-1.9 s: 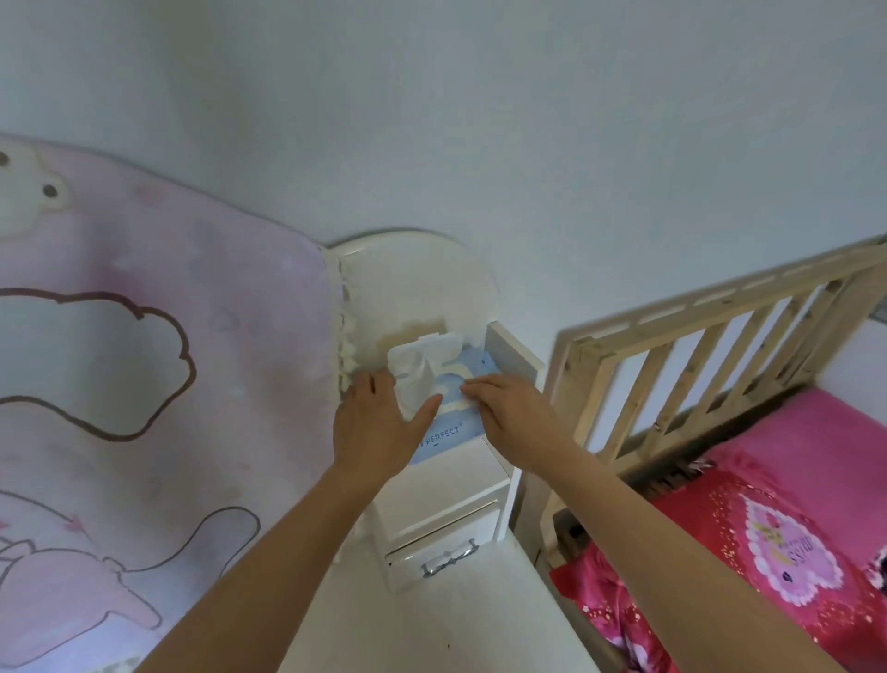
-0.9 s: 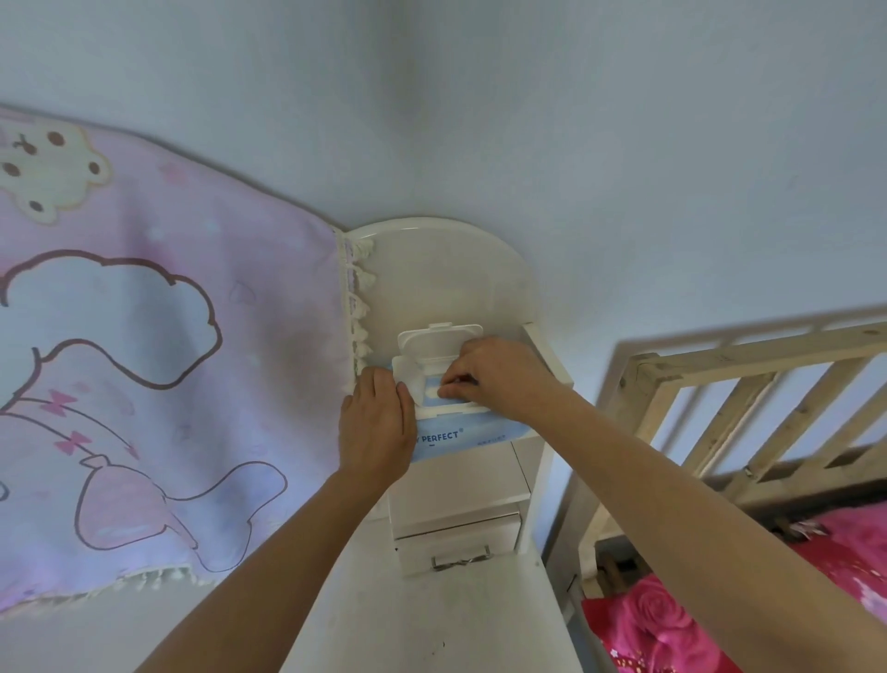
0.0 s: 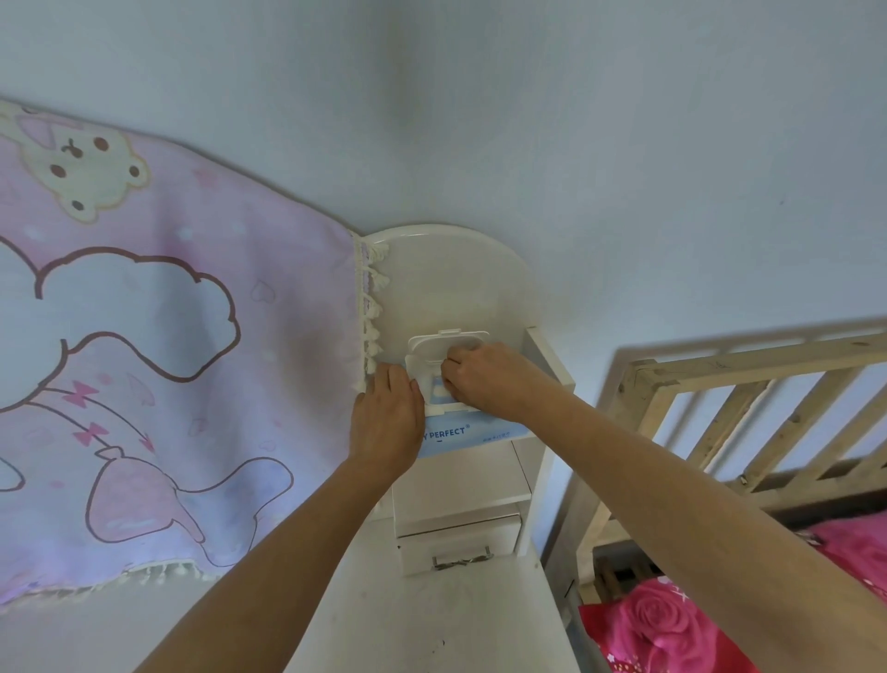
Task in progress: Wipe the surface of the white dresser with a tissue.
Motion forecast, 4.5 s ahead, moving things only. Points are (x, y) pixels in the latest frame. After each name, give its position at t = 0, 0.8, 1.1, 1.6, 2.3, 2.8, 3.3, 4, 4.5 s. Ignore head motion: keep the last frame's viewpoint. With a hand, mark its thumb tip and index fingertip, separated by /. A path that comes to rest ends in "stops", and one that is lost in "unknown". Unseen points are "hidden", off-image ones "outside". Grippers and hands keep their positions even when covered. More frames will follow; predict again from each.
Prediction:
white wet wipe: hidden (449, 376) (456, 358) (490, 331) (461, 572) (463, 597) (493, 585) outside (494, 610)
left hand: (406, 390)/(405, 388) (407, 387)/(398, 383) (406, 388)/(398, 382) (404, 390)/(395, 380) (399, 546)/(387, 491) (427, 607)/(421, 613) (444, 589)/(455, 588) (401, 654)/(411, 631) (387, 650)/(394, 626)
right hand: (466, 378)/(465, 376) (460, 352)/(473, 370) (471, 306)/(472, 335) (550, 263)/(532, 279) (481, 508)/(473, 515) (486, 544)/(476, 536) (542, 558)/(536, 541) outside/(502, 657) (486, 611)/(492, 605)

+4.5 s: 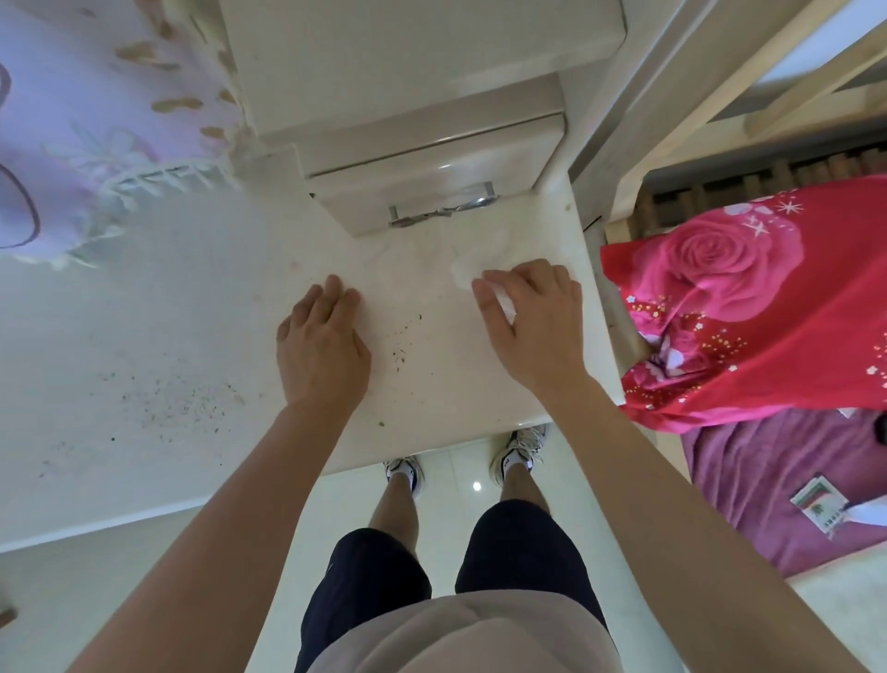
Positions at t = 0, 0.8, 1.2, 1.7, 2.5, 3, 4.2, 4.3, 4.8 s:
white wet wipe: (496, 278) (562, 228) (380, 276) (390, 303) (379, 270) (344, 330) (322, 337) (401, 319) (214, 321)
left hand: (341, 331)/(349, 300) (332, 338)/(346, 300) (292, 335)/(316, 298) (263, 352)/(285, 309) (271, 356)/(288, 309) (271, 345)/(291, 301) (147, 408)/(139, 359) (160, 395)/(159, 347) (172, 389)/(169, 340)
right hand: (484, 281)/(493, 269) (564, 235)/(573, 219) (405, 294)/(383, 267) (394, 359)/(381, 313) (414, 283)/(394, 249) (385, 357)/(361, 312) (349, 346)/(349, 301) (428, 335)/(438, 288) (254, 345)/(235, 312)

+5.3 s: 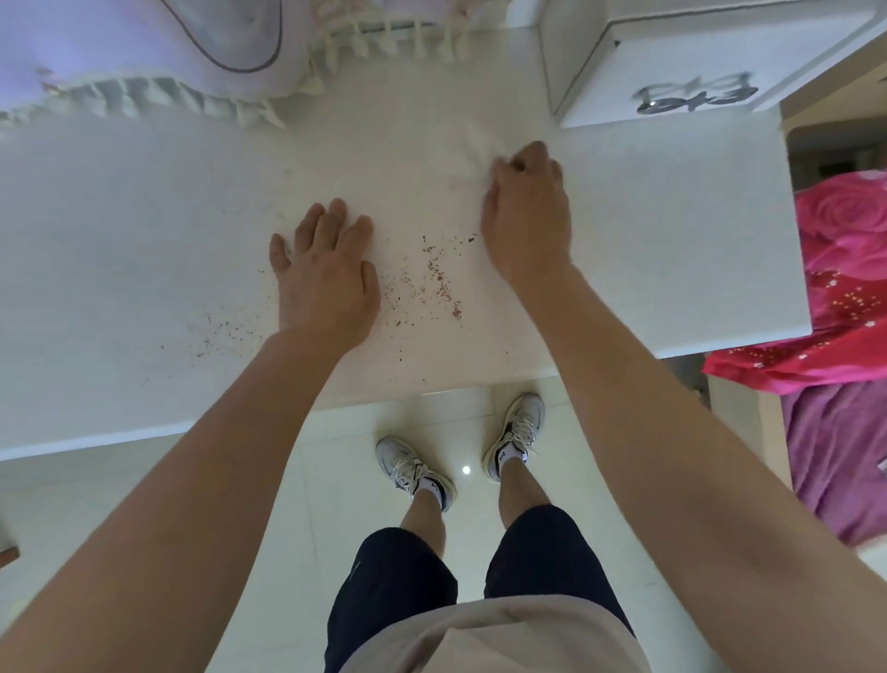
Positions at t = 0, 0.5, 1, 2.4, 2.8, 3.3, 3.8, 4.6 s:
white wet wipe: (485, 167) (544, 177) (618, 178) (423, 183) (363, 162) (265, 210) (455, 191) (412, 244)
left hand: (361, 263)/(361, 223) (358, 260)/(362, 229) (361, 253)/(365, 224) (168, 277)/(158, 231) (162, 273)/(159, 226) (147, 265)/(159, 218) (152, 274)/(152, 223) (105, 339)/(105, 293)
right hand: (509, 189)/(504, 181) (561, 180)/(565, 140) (647, 207)/(643, 162) (443, 228)/(460, 165) (399, 172)/(383, 125) (316, 254)/(287, 208) (477, 235)/(476, 193) (415, 291)/(429, 242)

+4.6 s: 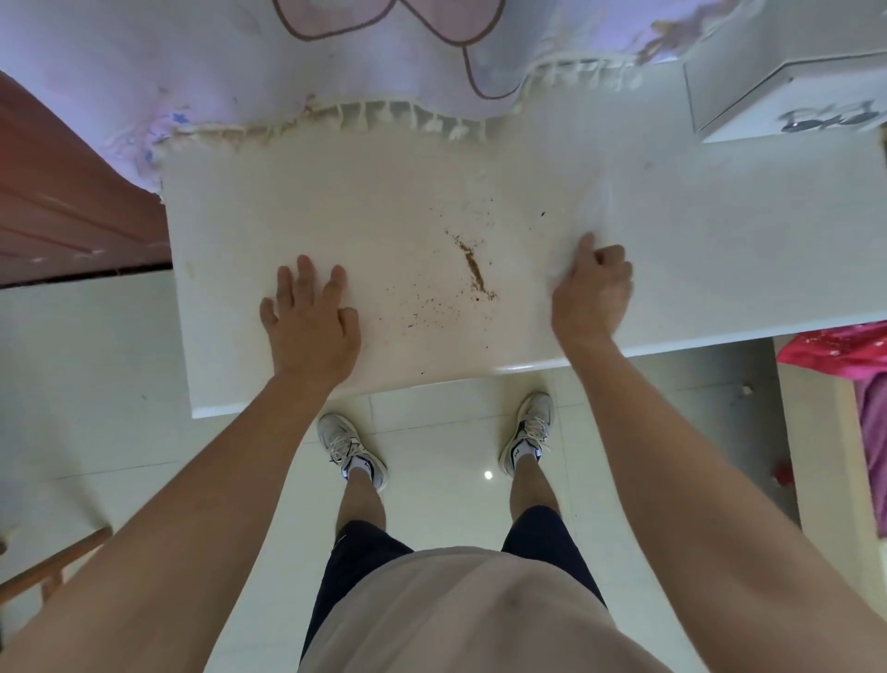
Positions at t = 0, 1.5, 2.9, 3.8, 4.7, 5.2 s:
white wet wipe: (582, 236) (524, 202) (548, 241) (427, 201) (421, 297) (573, 262)
left hand: (340, 310)/(331, 274) (333, 305)/(333, 269) (331, 311)/(332, 269) (227, 359)/(214, 321) (237, 362)/(216, 321) (236, 360)/(214, 319)
right hand: (584, 275)/(594, 235) (542, 241)/(542, 198) (539, 290)/(565, 242) (439, 251)/(439, 200) (418, 362)/(436, 307) (554, 295)/(587, 257)

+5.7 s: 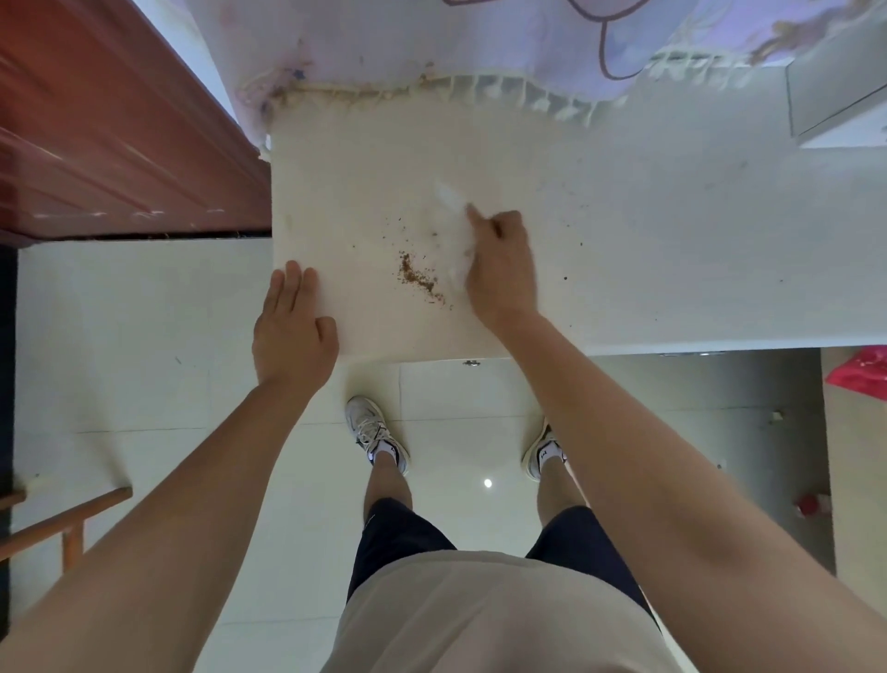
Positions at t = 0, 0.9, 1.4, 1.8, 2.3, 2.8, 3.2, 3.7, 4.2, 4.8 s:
white wet wipe: (455, 229) (322, 229) (438, 201) (386, 184) (336, 225) (343, 164) (327, 163) (435, 170) (247, 251) (451, 256)
left hand: (317, 315)/(306, 275) (284, 323)/(279, 299) (281, 319)/(278, 298) (281, 320)/(274, 297) (283, 330)/(272, 294) (287, 327)/(276, 294) (287, 326)/(275, 295) (285, 325)/(276, 295) (285, 325)/(274, 295) (294, 410)/(307, 403)
right hand: (486, 258)/(476, 207) (355, 251)/(348, 205) (451, 241)/(462, 196) (422, 200)/(412, 145) (351, 268)/(357, 219) (378, 162)/(368, 144) (355, 214)/(346, 159) (455, 169)/(457, 146) (297, 234)/(262, 232) (468, 326)/(471, 272)

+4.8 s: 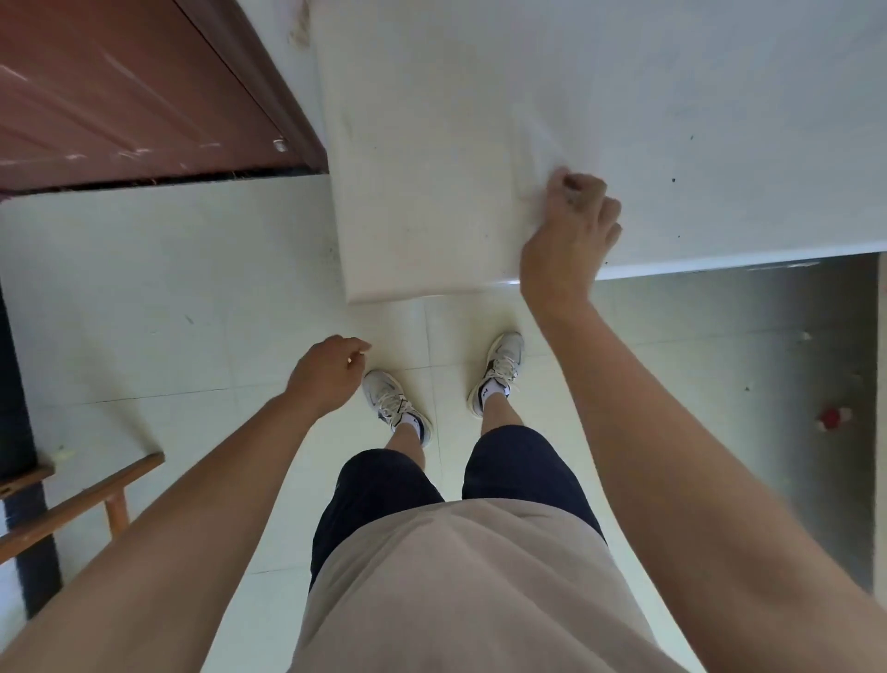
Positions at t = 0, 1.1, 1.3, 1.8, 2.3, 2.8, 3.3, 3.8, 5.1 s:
white wet wipe: (543, 160) (338, 222) (508, 171) (335, 197) (314, 208) (429, 209) (188, 199) hidden outside
left hand: (358, 355)/(368, 348) (289, 225)/(340, 247) (291, 232)/(347, 248) (272, 229)/(343, 258) (274, 239)/(345, 258) (304, 247)/(355, 265) outside unknown
right hand: (565, 243)/(564, 179) (402, 239)/(372, 207) (527, 213)/(526, 182) (367, 181)/(359, 163) (356, 208)/(340, 179) (467, 240)/(458, 211) (255, 160)/(245, 144) unknown

